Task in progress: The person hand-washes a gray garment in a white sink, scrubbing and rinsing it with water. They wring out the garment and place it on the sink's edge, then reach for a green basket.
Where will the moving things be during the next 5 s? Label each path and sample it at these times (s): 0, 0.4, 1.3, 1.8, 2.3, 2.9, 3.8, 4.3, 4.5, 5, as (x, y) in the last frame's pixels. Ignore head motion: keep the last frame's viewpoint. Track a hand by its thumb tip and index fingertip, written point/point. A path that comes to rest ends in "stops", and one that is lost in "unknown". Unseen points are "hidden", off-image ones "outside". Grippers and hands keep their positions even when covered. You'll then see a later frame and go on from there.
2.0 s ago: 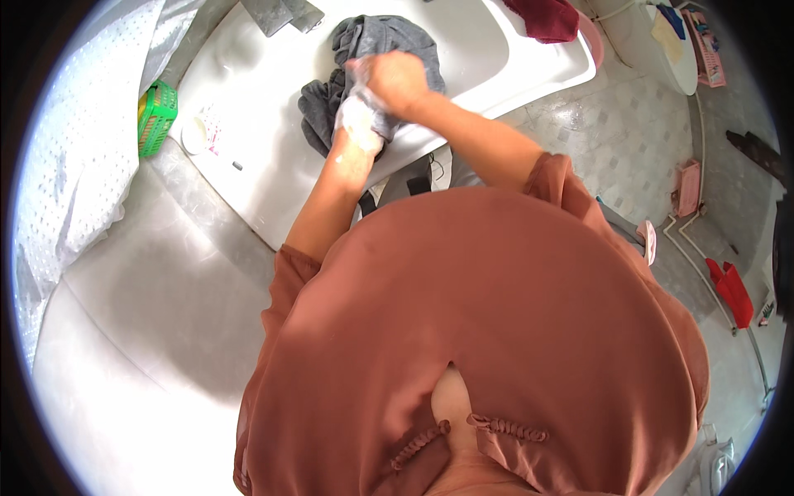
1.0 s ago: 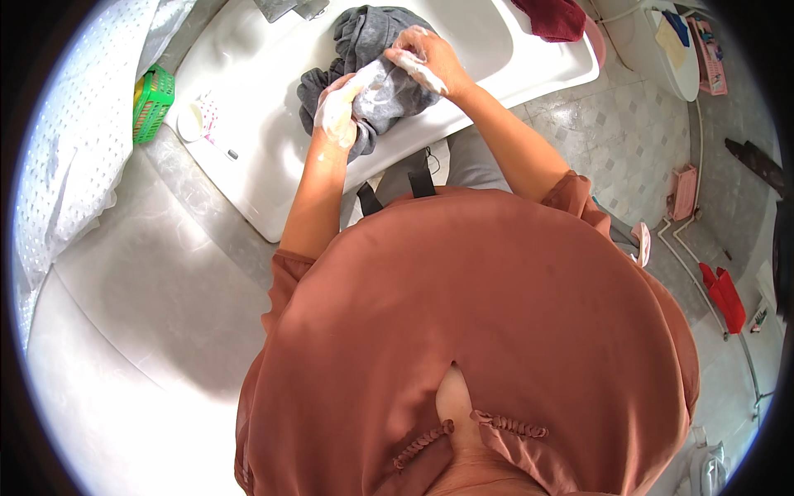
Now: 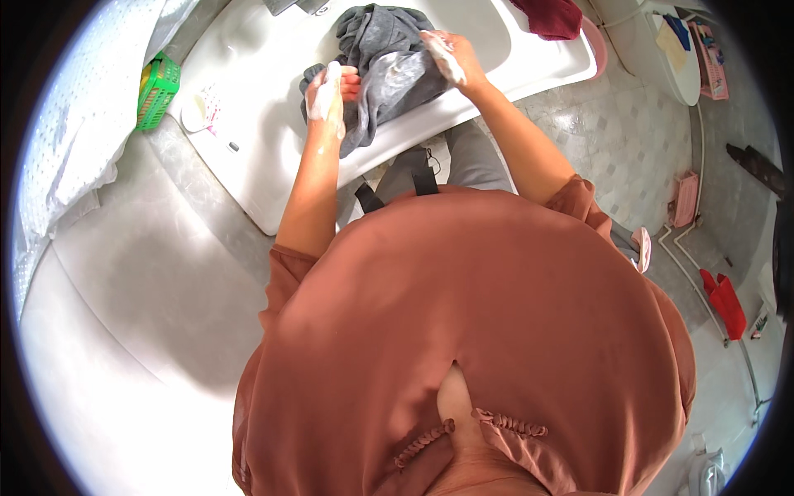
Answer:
gray garment: (381, 68) (374, 73) (365, 77) (377, 47) (385, 56) (372, 46) (370, 73) (386, 56) (369, 47) (377, 45)
left hand: (336, 66)/(352, 71) (341, 90)/(336, 93) (325, 80)/(324, 78) (326, 52)/(344, 56) (337, 64)/(357, 54) (346, 66)/(361, 62) (336, 55)/(348, 60) (331, 66)/(356, 63) (334, 69)/(353, 66) (347, 73)/(363, 65)
right hand: (416, 38)/(420, 46) (438, 63)/(445, 66) (368, 73)/(367, 73) (337, 69)/(350, 68) (334, 87)/(344, 84) (335, 62)/(354, 71) (361, 59)/(367, 66) (333, 93)/(346, 84) (348, 68)/(363, 67) (351, 72)/(360, 69)

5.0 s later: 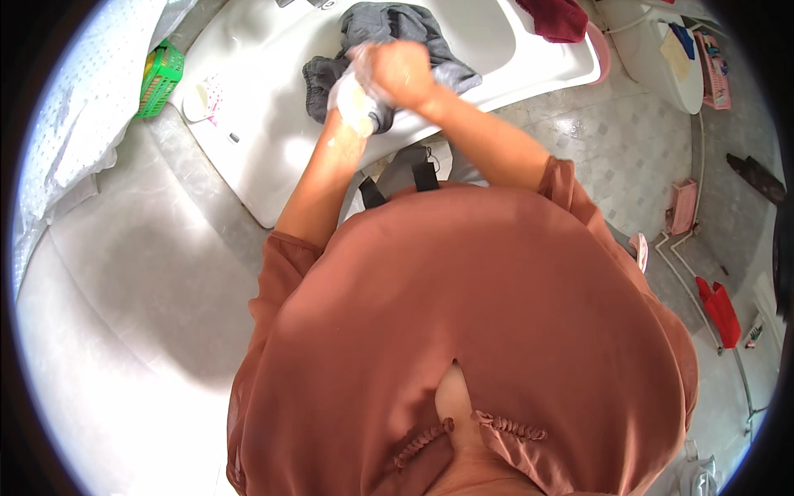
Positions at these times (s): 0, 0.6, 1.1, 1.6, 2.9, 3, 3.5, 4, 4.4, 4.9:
gray garment: (382, 42) (378, 68) (379, 68) (381, 69) (387, 49) (387, 50) (385, 51) (384, 58) (377, 74) (391, 64)
left hand: (351, 70)/(367, 62) (344, 55)/(365, 61) (363, 82)/(370, 75) (365, 85)/(375, 75) (360, 60)/(363, 59) (359, 60)/(361, 60) (358, 63)/(361, 64) (348, 64)/(354, 60) (382, 128)/(380, 120) (374, 112)/(377, 93)
right hand: (356, 69)/(365, 66) (379, 39)/(370, 43) (378, 43)/(373, 46) (376, 46)/(373, 51) (373, 78)/(369, 69) (375, 79)/(371, 71) (374, 84)/(370, 72) (384, 84)/(378, 73) (386, 44)/(409, 18) (447, 3)/outside

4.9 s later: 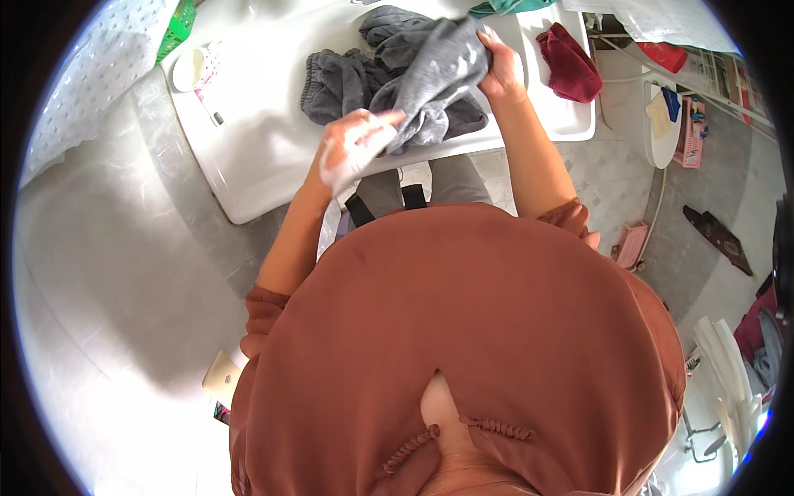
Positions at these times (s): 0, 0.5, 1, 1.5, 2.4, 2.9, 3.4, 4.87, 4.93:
gray garment: (409, 81) (411, 88) (379, 79) (386, 67) (377, 68) (380, 62) (387, 58) (381, 50) (384, 48)
left hand: (385, 128)/(391, 108) (348, 79)/(346, 76) (283, 50)/(289, 45) (392, 117)/(372, 71) (356, 35)/(349, 36) (374, 74)/(363, 46) (379, 82)/(359, 46) (379, 90)/(373, 61) (387, 98)/(379, 64)
right hand: (478, 35)/(466, 27) (494, 50)/(478, 43) (494, 46)/(486, 39) (402, 107)/(410, 57) (391, 20)/(398, 20) outside outside (395, 79)/(392, 51) (391, 91)/(381, 59)

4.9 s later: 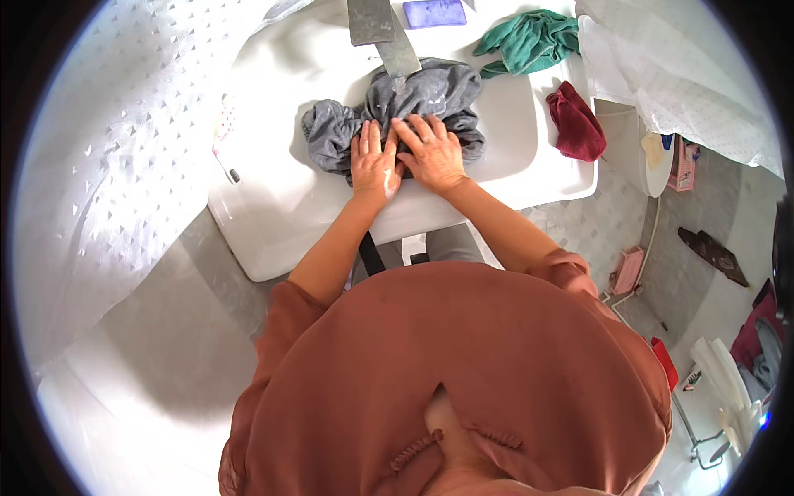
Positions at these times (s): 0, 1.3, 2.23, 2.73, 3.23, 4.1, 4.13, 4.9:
gray garment: (399, 109) (397, 112) (397, 120) (398, 121) (409, 118) (422, 111) (415, 111) (410, 126)
metal faucet handle: (371, 21) (371, 21) (367, 24) (380, 51) stops
left hand: (401, 161)/(394, 126) (387, 118)/(387, 111) (364, 111)/(369, 101) (359, 109)/(363, 102) (368, 133)/(374, 110) (370, 93)/(376, 97) (368, 97)/(377, 103) (378, 113)/(386, 116)
right hand: (406, 154)/(398, 122) (405, 121)/(406, 108) (420, 48)/(395, 11) (430, 110)/(429, 91) (414, 135)/(416, 114) (394, 124)/(399, 125) (384, 129)/(392, 129) (394, 103)/(399, 109)

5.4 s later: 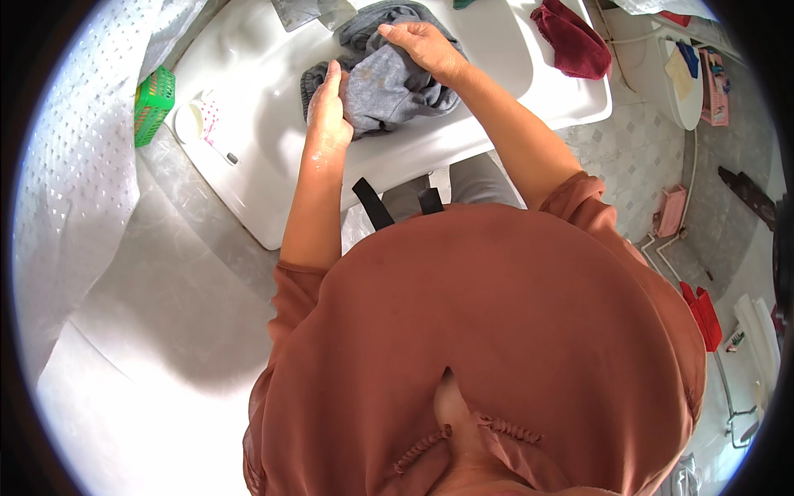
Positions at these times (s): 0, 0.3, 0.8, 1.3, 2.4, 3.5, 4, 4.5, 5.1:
gray garment: (382, 74) (384, 77) (372, 75) (385, 69) (383, 66) (377, 75) (380, 79) (368, 87) (306, 135)
left hand: (333, 64)/(347, 72) (329, 71)/(340, 71) (268, 77)/(274, 75) (397, 94)/(382, 82) (358, 77)/(377, 76) (366, 78)/(378, 74) (337, 94)/(338, 95) (297, 114)/(290, 108) (195, 166)/(193, 173)
right hand: (381, 31)/(383, 46) (401, 38)/(406, 41) (428, 71)/(433, 82) (422, 60)/(406, 66) (356, 106)/(362, 104) (396, 60)/(394, 64) (411, 97)/(404, 94) (398, 64)/(404, 70) (337, 5)/(371, 12)

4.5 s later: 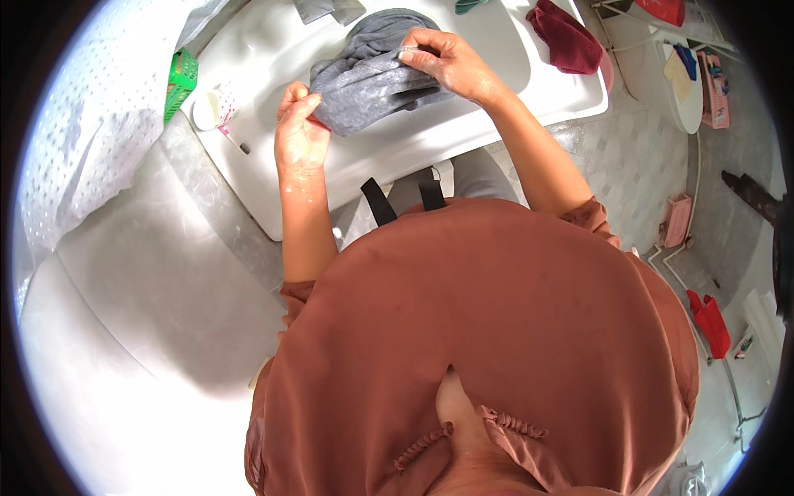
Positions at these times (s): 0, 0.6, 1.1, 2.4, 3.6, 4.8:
gray garment: (375, 77) (317, 90) (318, 71) (394, 65) (390, 79) (397, 74)
left hand: (309, 100)/(303, 95) (215, 122)/(212, 130) (235, 100)/(244, 56) (360, 80)/(371, 77) (364, 75)/(367, 74) (392, 85)/(372, 59)
right hand: (401, 56)/(407, 62) outside outside (351, 88)/(338, 74) (392, 55)/(387, 54) (398, 98)/(398, 60)

